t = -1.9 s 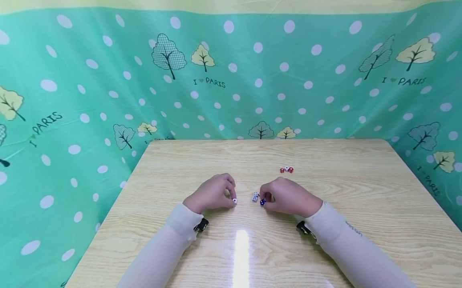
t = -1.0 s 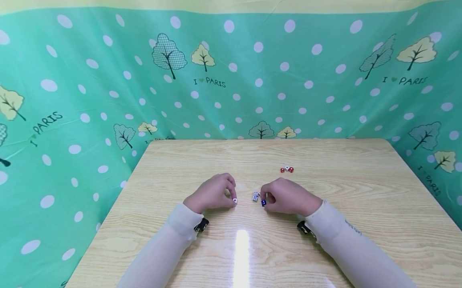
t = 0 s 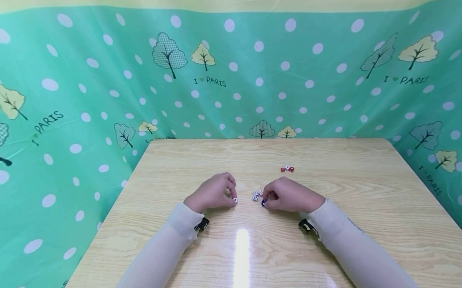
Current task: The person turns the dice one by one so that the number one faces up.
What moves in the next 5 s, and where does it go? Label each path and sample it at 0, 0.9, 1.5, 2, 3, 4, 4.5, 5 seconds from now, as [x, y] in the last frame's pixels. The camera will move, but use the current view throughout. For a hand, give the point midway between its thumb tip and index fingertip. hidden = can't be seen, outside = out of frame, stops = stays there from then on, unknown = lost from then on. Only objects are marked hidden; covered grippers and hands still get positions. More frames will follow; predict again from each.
white die: [235, 200] [235, 200] [236, 190] [265, 173] [280, 169] stops
blue die: [263, 203] [263, 202] [266, 203] [272, 206] [275, 207] [277, 204] stops
left hand: [232, 204] [232, 204] [234, 194] [262, 176] [264, 175] [251, 200] [252, 202] [247, 200]
right hand: [263, 205] [262, 204] [265, 206] [270, 209] [274, 210] [275, 207] stops

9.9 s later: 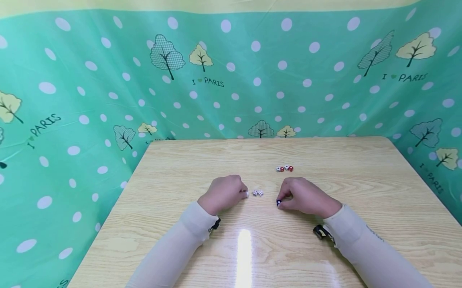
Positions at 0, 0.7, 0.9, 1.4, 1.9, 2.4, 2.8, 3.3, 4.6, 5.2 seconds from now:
white die: [247, 194] [246, 195] [246, 195] [246, 196] [246, 196] [245, 197] [245, 197] [244, 196] [270, 171] [275, 169]
left hand: [242, 197] [245, 197] [245, 197] [243, 199] [244, 198] [244, 199] [244, 199] [242, 197] [267, 174] [271, 171]

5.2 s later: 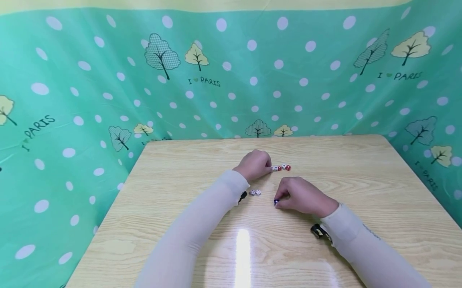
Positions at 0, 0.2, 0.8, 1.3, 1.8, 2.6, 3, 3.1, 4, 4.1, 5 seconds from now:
white die: [253, 193] [253, 193] [253, 193] [253, 193] [253, 193] [253, 193] [253, 193] [253, 193] [244, 197] stops
left hand: [268, 171] [269, 171] [268, 170] [269, 171] [257, 171] [250, 193] [252, 195] [251, 195] [242, 200] stops

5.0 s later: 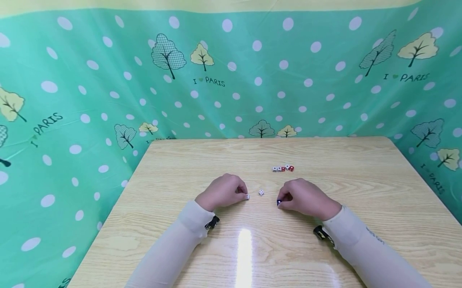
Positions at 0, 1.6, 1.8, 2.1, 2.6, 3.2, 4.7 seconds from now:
blue die: hidden [279, 202] [279, 202] [279, 202] [279, 203] [279, 203] [269, 168]
white die: [247, 197] [251, 204] [251, 204] [251, 203] [249, 202] [245, 196] [233, 196]

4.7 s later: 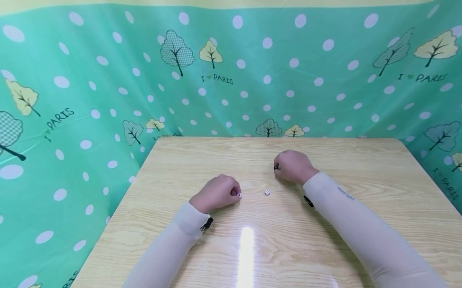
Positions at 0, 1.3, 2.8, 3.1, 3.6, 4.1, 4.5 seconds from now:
right hand: [275, 172] [266, 195] [266, 201] [268, 202] stops

